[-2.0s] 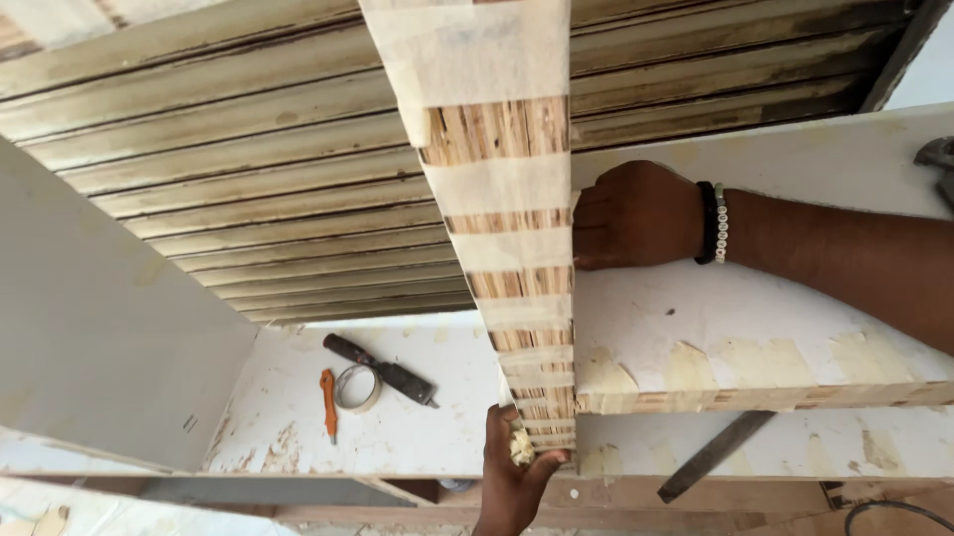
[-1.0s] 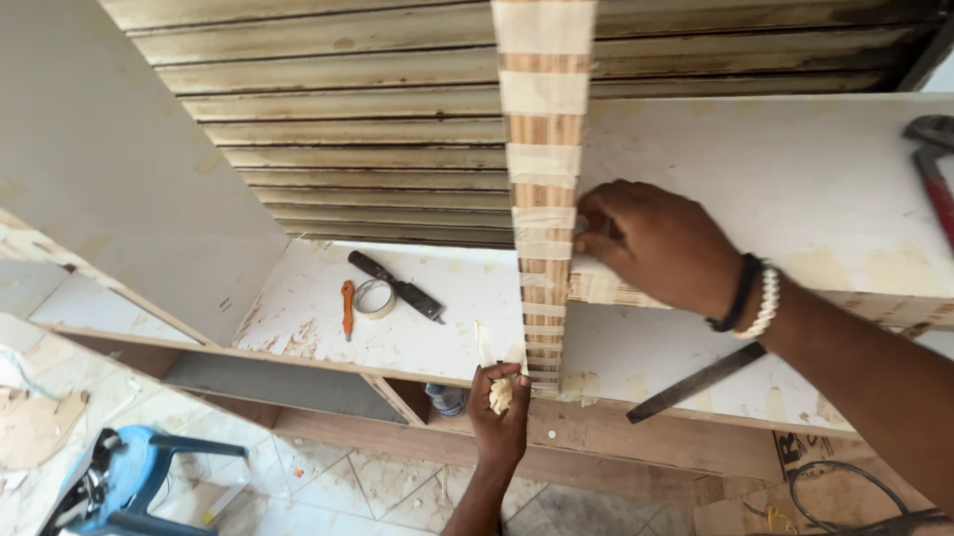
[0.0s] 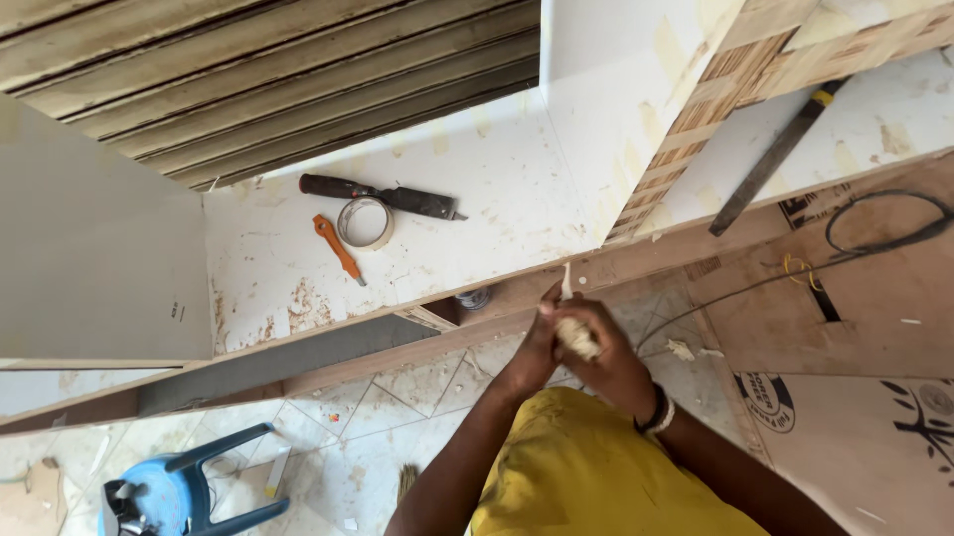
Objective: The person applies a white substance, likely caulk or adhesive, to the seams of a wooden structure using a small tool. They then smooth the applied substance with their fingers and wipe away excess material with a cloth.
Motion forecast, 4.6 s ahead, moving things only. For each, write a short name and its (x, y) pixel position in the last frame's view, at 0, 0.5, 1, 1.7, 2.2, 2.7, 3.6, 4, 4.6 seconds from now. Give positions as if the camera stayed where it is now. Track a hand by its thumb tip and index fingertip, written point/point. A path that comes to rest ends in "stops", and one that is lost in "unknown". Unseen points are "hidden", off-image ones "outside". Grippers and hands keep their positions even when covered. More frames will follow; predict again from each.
crumpled wad of masking tape: (577, 338) (652, 326) (648, 321) (658, 289) (687, 279) (765, 288) (729, 334) (722, 329) (726, 327)
left hand: (554, 309)/(558, 284) (602, 228)/(598, 220) (596, 233)/(586, 242) (658, 302)/(646, 266) (592, 295)/(596, 288) (604, 256)/(618, 254) (608, 257)/(612, 257) (604, 253)/(608, 253) (622, 249)/(615, 251)
right hand: (563, 358)/(562, 311) (669, 304)/(666, 305) (656, 303)/(652, 296) (650, 260)/(636, 263) (700, 245)/(681, 253) (765, 262)/(740, 257) (711, 322)/(691, 322) (704, 316)/(686, 317) (708, 309)/(691, 313)

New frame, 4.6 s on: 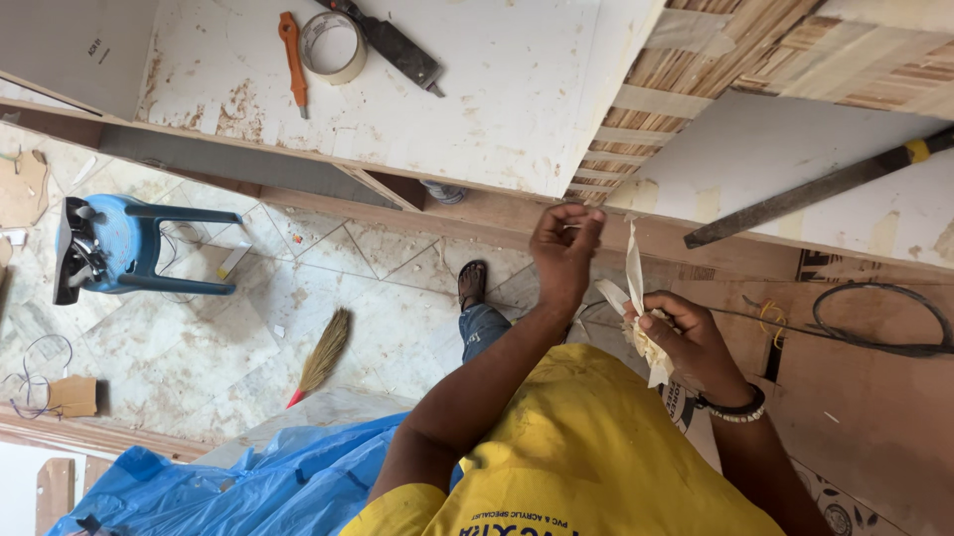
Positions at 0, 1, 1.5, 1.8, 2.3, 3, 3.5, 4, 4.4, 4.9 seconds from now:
crumpled wad of masking tape: (650, 341) (683, 360) (667, 317) (600, 296) (563, 302) (554, 303) (634, 280) (633, 376) (504, 315) (478, 321)
left hand: (597, 216)/(591, 214) (715, 271)/(727, 264) (682, 358)/(690, 292) (626, 324)/(627, 300) (585, 322)/(585, 313) (575, 322)/(577, 308) (651, 312)/(664, 277) (622, 406)/(674, 372) (499, 325)/(511, 296) (483, 324)/(499, 316)
right hand: (644, 317)/(629, 312) (698, 321)/(682, 312) (679, 332)/(673, 290) (640, 323)/(611, 277) (611, 212)/(621, 189) (902, 46)/(921, 26) (825, 174)/(835, 157) (664, 393)/(657, 386) (670, 275)/(667, 260) (667, 190)/(674, 191)

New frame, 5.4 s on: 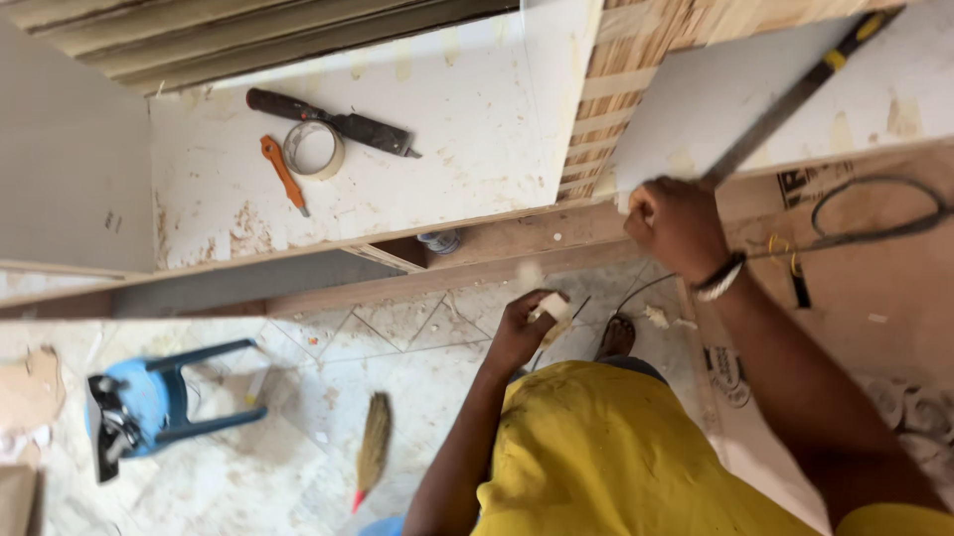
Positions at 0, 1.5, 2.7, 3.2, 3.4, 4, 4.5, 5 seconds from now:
crumpled wad of masking tape: (552, 314) (626, 242) (563, 295) (587, 260) (576, 263) (523, 310) (548, 302) (568, 295)
left hand: (558, 313)/(563, 293) (630, 201)/(638, 209) (567, 279)/(574, 280) (588, 235)/(600, 241) (579, 234)/(589, 249) (526, 288)/(535, 287) (551, 276)/(558, 285) (570, 268)/(578, 283)
right hand: (632, 208)/(638, 208) (663, 202)/(663, 176) (614, 178)/(617, 176) (598, 257)/(600, 249) (609, 252)/(607, 246) (614, 182)/(613, 173) stops

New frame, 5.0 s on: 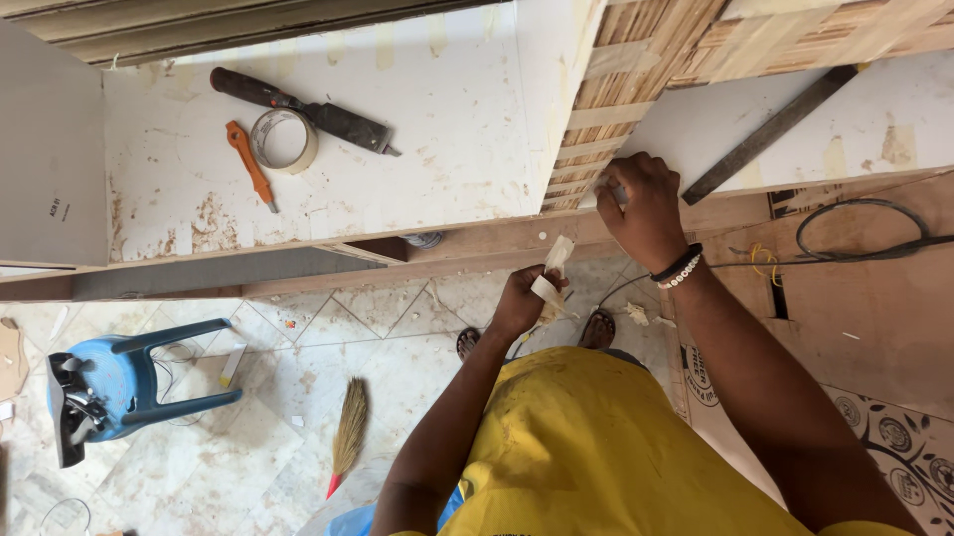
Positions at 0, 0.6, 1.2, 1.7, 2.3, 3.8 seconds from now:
crumpled wad of masking tape: (552, 298) (545, 309) (577, 272) (556, 322) (547, 326) (609, 270)
left hand: (555, 271)/(563, 286) (551, 287)/(559, 294) (577, 235)/(593, 248) (569, 299)/(575, 303) (555, 302)/(561, 313) (608, 248)/(613, 264)
right hand: (602, 191)/(607, 181) (607, 189)/(622, 188) (601, 233)/(606, 234) (685, 211)/(683, 203) (676, 171)/(676, 162) (648, 248)/(653, 235)

